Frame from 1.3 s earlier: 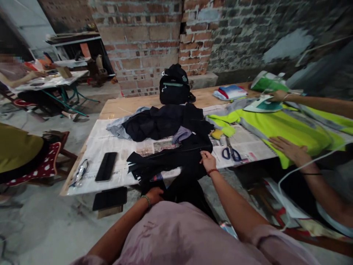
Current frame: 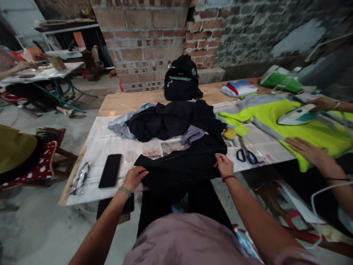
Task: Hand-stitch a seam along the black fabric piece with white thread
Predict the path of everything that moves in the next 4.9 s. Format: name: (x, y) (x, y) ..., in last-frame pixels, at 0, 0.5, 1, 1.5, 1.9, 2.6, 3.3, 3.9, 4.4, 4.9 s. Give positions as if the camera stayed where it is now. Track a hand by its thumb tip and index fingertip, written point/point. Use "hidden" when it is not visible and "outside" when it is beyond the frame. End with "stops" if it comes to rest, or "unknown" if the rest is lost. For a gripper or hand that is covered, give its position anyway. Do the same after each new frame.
black fabric piece: (180, 166) (180, 167) (183, 167) (182, 167) (176, 169) (174, 171) (173, 169) (174, 170) (177, 155) (181, 159)
needle with white thread: hidden hidden hidden hidden (207, 152) hidden hidden hidden (226, 121) (219, 144)
left hand: (148, 172)/(147, 171) (145, 174)/(143, 173) (146, 166)/(143, 166) (146, 178)/(143, 178) (137, 184)/(137, 183) (136, 183)/(136, 182) (137, 181)/(135, 180) (136, 182)/(135, 181) (133, 145)/(130, 143) (144, 168)/(140, 159)
right hand: (217, 155)/(215, 155) (218, 154)/(215, 154) (226, 158)/(222, 151) (210, 164)/(206, 160) (208, 160)/(206, 160) (209, 160)/(206, 159) (211, 157)/(209, 158) (208, 162)/(205, 162) (226, 127)/(223, 127) (218, 150)/(216, 150)

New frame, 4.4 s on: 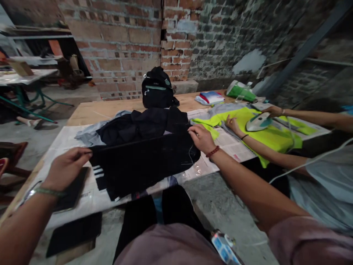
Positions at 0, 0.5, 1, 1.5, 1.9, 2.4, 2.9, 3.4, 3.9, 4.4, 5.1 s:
black fabric piece: (143, 163) (152, 168) (154, 170) (154, 170) (153, 168) (152, 169) (154, 171) (155, 172) stops
needle with white thread: (190, 127) (189, 149) (191, 155) (190, 155) (196, 149) (197, 150) (192, 160) stops
left hand: (91, 156)/(91, 154) (107, 181)/(105, 172) (109, 193)/(110, 189) (109, 189)/(111, 182) (96, 185)/(93, 175) (94, 194)/(90, 183) (113, 208)/(117, 203) (115, 210)/(120, 210) (132, 205)/(138, 203) (166, 186)/(166, 185) (164, 185)/(163, 184)
right hand: (190, 132)/(188, 132) (188, 155)/(187, 156) (188, 160)/(187, 160) (187, 161)/(186, 160) (192, 157)/(190, 156) (194, 160)/(191, 158) (191, 168)/(188, 167) (193, 170)/(191, 169) stops

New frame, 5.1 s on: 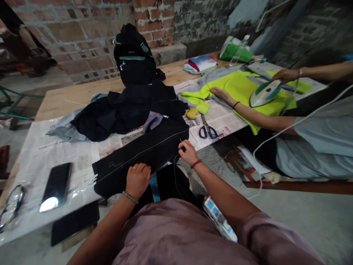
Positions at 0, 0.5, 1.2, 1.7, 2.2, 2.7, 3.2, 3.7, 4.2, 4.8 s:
left hand: (151, 170)/(151, 169) (153, 171)/(153, 171) (167, 172)/(164, 164) (156, 164)/(159, 156) (153, 165)/(157, 156) (163, 160)/(168, 153) (165, 163)/(170, 158) (161, 167)/(164, 163) (160, 167)/(162, 161) (166, 165)/(165, 160)

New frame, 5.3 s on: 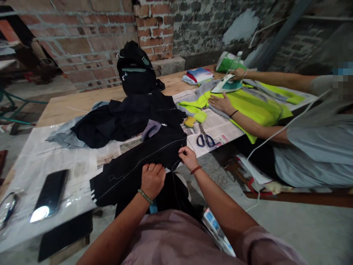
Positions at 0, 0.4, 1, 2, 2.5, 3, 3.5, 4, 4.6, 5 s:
needle with white thread: (182, 146) (182, 146) (182, 146) (182, 147) (174, 145) (166, 143) (158, 141) (160, 143) (159, 143) (165, 140)
left hand: (165, 170)/(164, 169) (165, 171)/(164, 172) (166, 169)/(164, 170) (155, 167)/(156, 167) (153, 166)/(154, 166) (145, 165)/(150, 161) (129, 156)/(133, 154) (134, 152)/(136, 154) (134, 160)/(134, 159) (135, 161)/(135, 160)
right hand: (180, 153)/(179, 152) (181, 153)/(179, 152) (181, 153)/(179, 152) (180, 154)/(179, 153) (173, 158)/(168, 151) (168, 153)/(165, 153) (153, 148)/(152, 148) (157, 149)/(156, 149) (157, 150)/(156, 150) (162, 147)/(159, 145)

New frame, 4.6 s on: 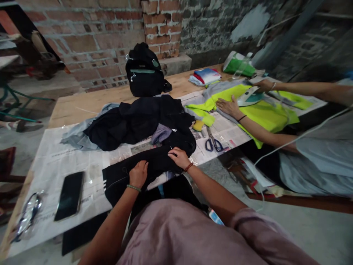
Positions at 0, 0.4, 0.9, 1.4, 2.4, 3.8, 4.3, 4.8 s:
needle with white thread: (171, 148) (178, 146) (197, 162) (182, 179) (186, 183) hidden hidden hidden
left hand: (147, 164)/(146, 163) (148, 165)/(147, 163) (146, 166)/(144, 155) (186, 197)/(185, 184) (189, 194)/(188, 189) (142, 193)/(142, 195) (129, 193)/(131, 193) (152, 188)/(156, 184)
right hand: (169, 155)/(168, 155) (175, 153)/(172, 151) (198, 172)/(198, 162) (186, 180)/(184, 180) (190, 182)/(187, 181) unknown

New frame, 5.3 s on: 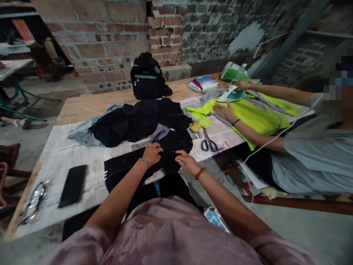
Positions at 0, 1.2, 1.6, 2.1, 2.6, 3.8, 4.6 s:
left hand: (158, 154)/(164, 151) (160, 146)/(164, 150) (162, 149)/(164, 150) (164, 158)/(169, 151) (164, 157)/(166, 154) (167, 158)/(170, 156) (166, 157)/(169, 151)

